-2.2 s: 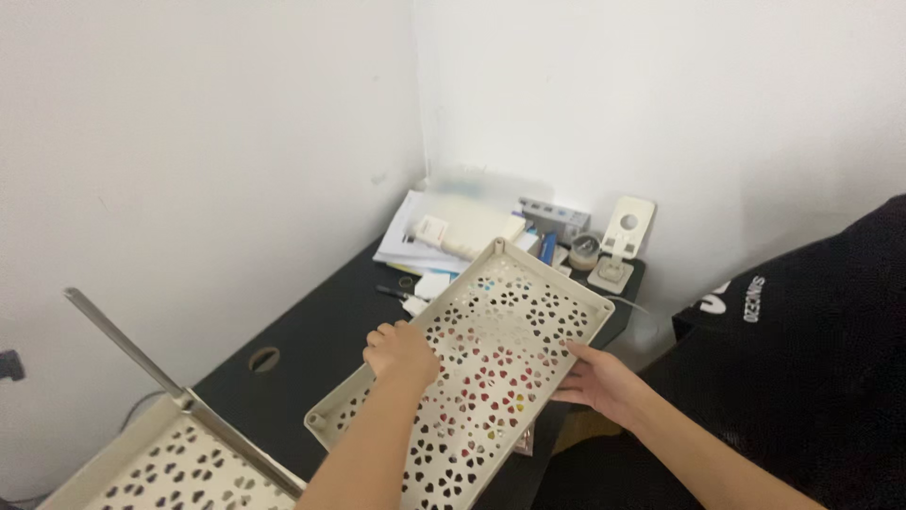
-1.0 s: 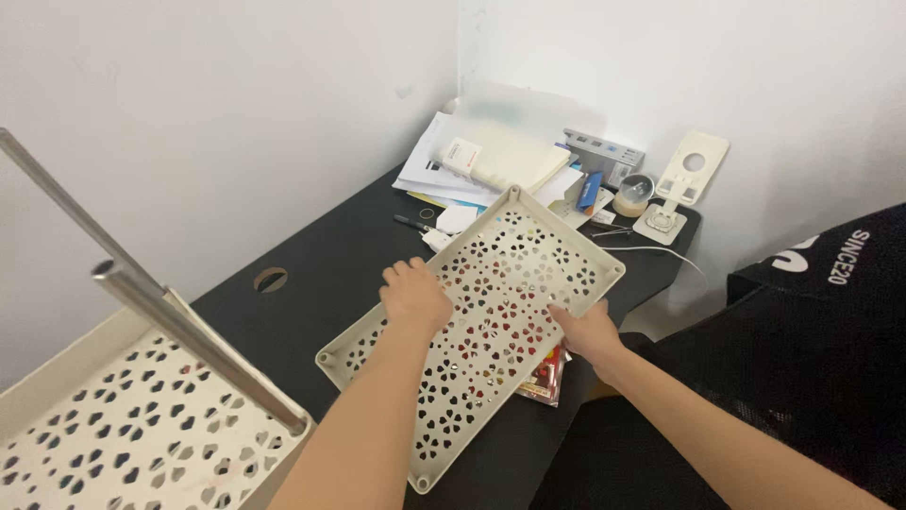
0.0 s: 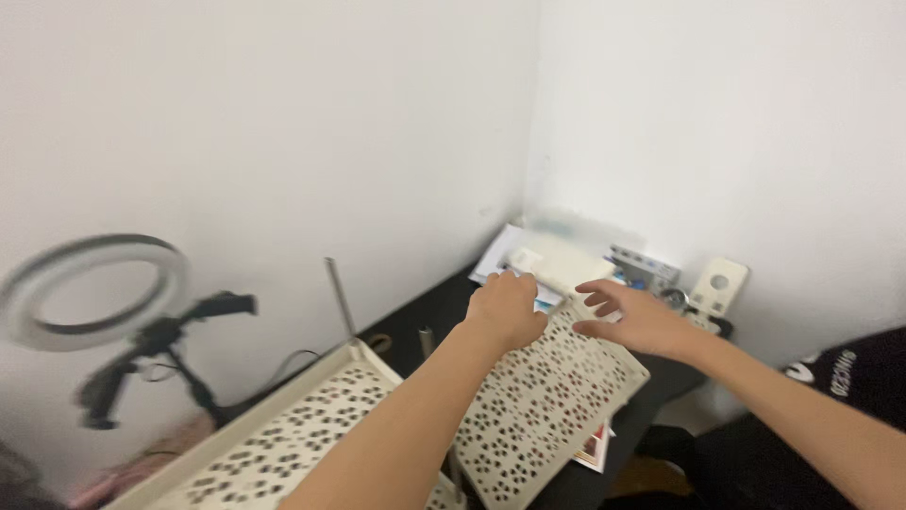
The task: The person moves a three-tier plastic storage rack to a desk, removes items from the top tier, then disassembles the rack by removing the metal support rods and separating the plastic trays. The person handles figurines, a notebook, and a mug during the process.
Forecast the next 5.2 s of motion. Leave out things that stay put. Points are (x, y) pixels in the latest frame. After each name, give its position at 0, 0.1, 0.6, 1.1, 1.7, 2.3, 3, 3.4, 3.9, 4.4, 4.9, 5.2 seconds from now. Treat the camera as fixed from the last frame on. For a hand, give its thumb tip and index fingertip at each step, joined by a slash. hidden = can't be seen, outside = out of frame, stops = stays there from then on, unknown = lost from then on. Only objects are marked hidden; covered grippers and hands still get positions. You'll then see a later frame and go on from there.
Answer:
metal support rod: hidden hidden hidden outside outside outside outside outside (356, 416) (443, 380) (450, 384) (449, 384)
metal support rod: (429, 354) (429, 354) (429, 354) (429, 354) (429, 354) (429, 354) (429, 354) (429, 354) (429, 354) (429, 354) (454, 352) (450, 353)
left hand: (537, 321)/(524, 296) (521, 310)/(511, 288) (249, 425)/(252, 390) outside outside outside outside outside (360, 439)/(358, 441) (436, 401)/(432, 402) (448, 403)/(443, 404) (446, 408)/(449, 410)
right hand: (575, 329)/(581, 290) (564, 315)/(567, 276) (287, 415)/(303, 382) outside outside outside outside (80, 442)/(128, 500) (356, 332)/(345, 392) (458, 323)/(458, 330) (446, 299)/(461, 339) (436, 315)/(471, 338)

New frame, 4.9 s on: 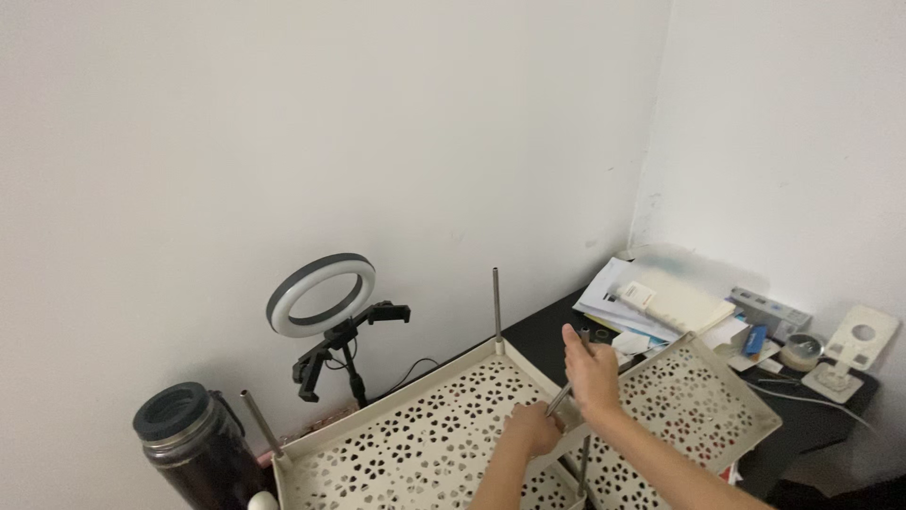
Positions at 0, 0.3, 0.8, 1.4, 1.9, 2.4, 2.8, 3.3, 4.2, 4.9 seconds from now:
metal support rod: (586, 371) (582, 371) (592, 375) (584, 371) (582, 375) (582, 376) (585, 375) (594, 379) (593, 375) (629, 269)
left hand: (553, 421)/(546, 422) (551, 426)/(552, 428) (553, 424)/(558, 431) (552, 428)/(560, 430) (559, 429)/(562, 432) (559, 435)/(562, 434) (559, 431)/(563, 436) (563, 434)/(562, 433) (567, 432)/(562, 433) (548, 406)/(555, 413)
right hand: (567, 323)/(581, 361) (557, 337)/(592, 361) (577, 336)/(579, 369) (562, 344)/(599, 360) (590, 329)/(580, 364) (588, 320)/(604, 361) (584, 318)/(604, 353) (582, 363)/(585, 407) (584, 354)/(581, 395) (620, 246)/(643, 283)

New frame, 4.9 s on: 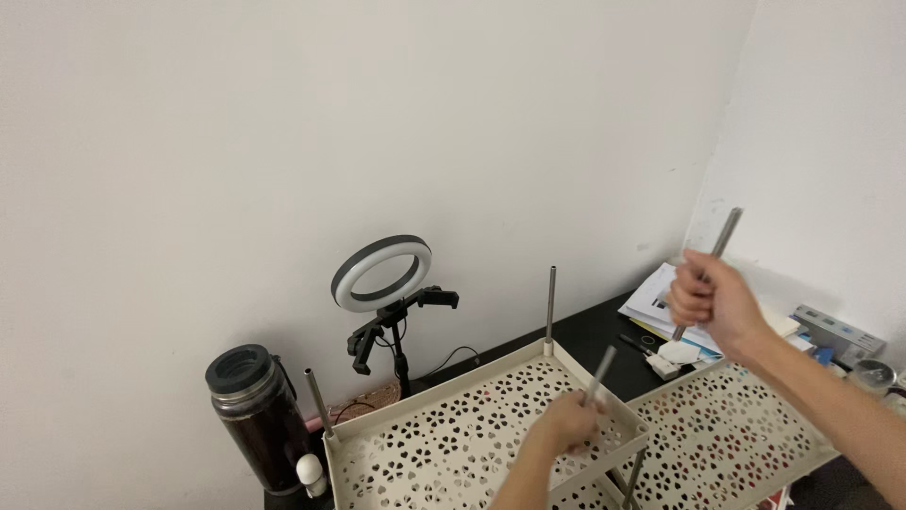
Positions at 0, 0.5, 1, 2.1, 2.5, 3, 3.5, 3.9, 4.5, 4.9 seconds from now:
metal support rod: (590, 392) (639, 282) (722, 337) (677, 455) (690, 472) stops
metal support rod: (706, 275) (671, 326) (772, 370) (679, 460) (696, 478) stops
metal support rod: (551, 303) (551, 303) (551, 303) (551, 303) (551, 303) (551, 303) (562, 293) (561, 297) (567, 279) (579, 285)
left hand: (595, 409)/(602, 417) (641, 301)/(654, 294) (726, 345)/(726, 355) (657, 439)/(655, 431) (669, 427)/(669, 424) (598, 332)/(604, 335) (528, 343)/(515, 326) (554, 350)/(553, 341) (563, 358)/(556, 358) (575, 300)/(573, 294)
right hand: (692, 252)/(715, 291) (651, 307)/(642, 341) (736, 355)/(731, 382) (676, 461)/(687, 459) (689, 449)/(696, 433) (631, 328)/(623, 324) (550, 309)/(561, 304) (557, 299)/(551, 319) (555, 286)/(582, 304) (587, 286)/(582, 305)

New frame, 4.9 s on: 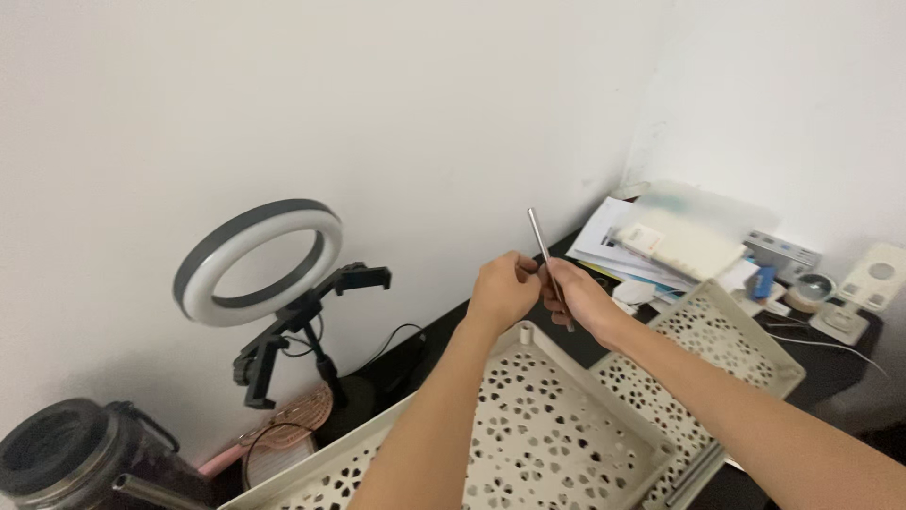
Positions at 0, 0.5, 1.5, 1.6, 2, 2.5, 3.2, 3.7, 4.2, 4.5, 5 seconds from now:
metal support rod: (549, 266) (684, 374) (692, 458) (692, 458) hidden hidden hidden hidden hidden hidden hidden
metal support rod: (163, 496) (163, 496) (163, 496) (163, 496) (163, 496) (163, 496) (126, 471) (211, 407) (612, 303) (737, 329) (694, 401)
left hand: (535, 278)/(531, 269) (676, 345)/(665, 331) (676, 410)/(665, 397) (679, 396)/(666, 381) (549, 333)/(549, 320) (251, 463)/(249, 458) (233, 463)/(234, 456) (267, 424)/(253, 430) (563, 335)/(552, 321) (700, 373)/(691, 359) (672, 409)/(673, 401)
right hand: (551, 260)/(547, 285) (675, 370)/(672, 375) (668, 418)/(670, 400) (673, 394)/(668, 377) (557, 340)/(550, 321) (260, 448)/(246, 421) (150, 434)/(164, 468) (197, 393)/(224, 428) (608, 274)/(602, 298) (737, 313)/(730, 325) (690, 391)/(683, 402)

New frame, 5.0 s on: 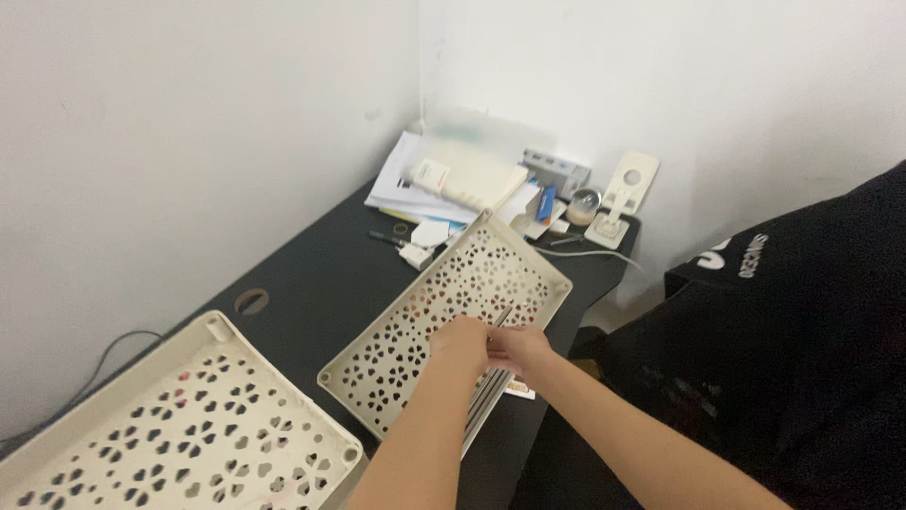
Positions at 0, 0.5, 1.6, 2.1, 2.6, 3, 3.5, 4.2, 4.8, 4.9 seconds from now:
cream tiered plastic storage rack: (177, 439) (177, 439) (177, 439) (177, 439) (156, 443) (106, 486) outside outside outside outside
left hand: (473, 353)/(476, 343) (471, 364)/(470, 352) outside outside outside outside outside outside (330, 496)/(313, 482) (334, 504)/(310, 479)
right hand: (491, 329)/(490, 340) (485, 339)/(485, 346) outside outside outside outside unknown

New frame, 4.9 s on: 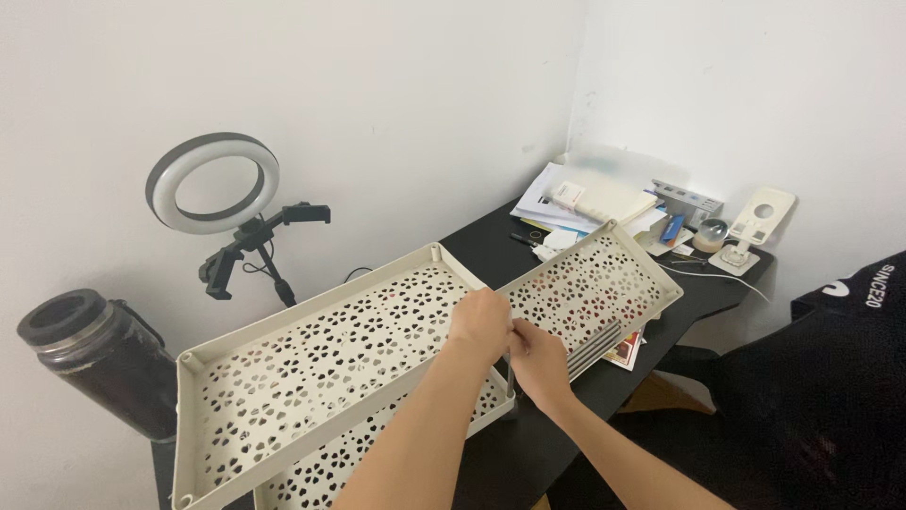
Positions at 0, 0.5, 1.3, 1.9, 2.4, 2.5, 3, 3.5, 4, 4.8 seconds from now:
cream tiered plastic storage rack: (340, 366) (342, 360) (369, 365) (381, 354) (375, 357) (373, 355) (359, 375) (369, 394) (378, 391) (427, 341)
left hand: (503, 340)/(492, 325) (509, 353)/(489, 326) (442, 277)/(443, 251) (443, 273)/(449, 269) (443, 277)/(448, 270) (446, 278)/(449, 268) (440, 296)/(450, 293) (386, 314)/(377, 299) (202, 385)/(202, 378) (329, 332)/(306, 318)
right hand: (512, 331)/(509, 323) (507, 337)/(508, 331) (502, 294)/(494, 279) (459, 290)/(457, 280) (454, 284)/(454, 289) (455, 288)/(450, 288) (478, 307)/(468, 300) (432, 283)/(442, 303) (350, 326)/(349, 324) (471, 289)/(465, 281)

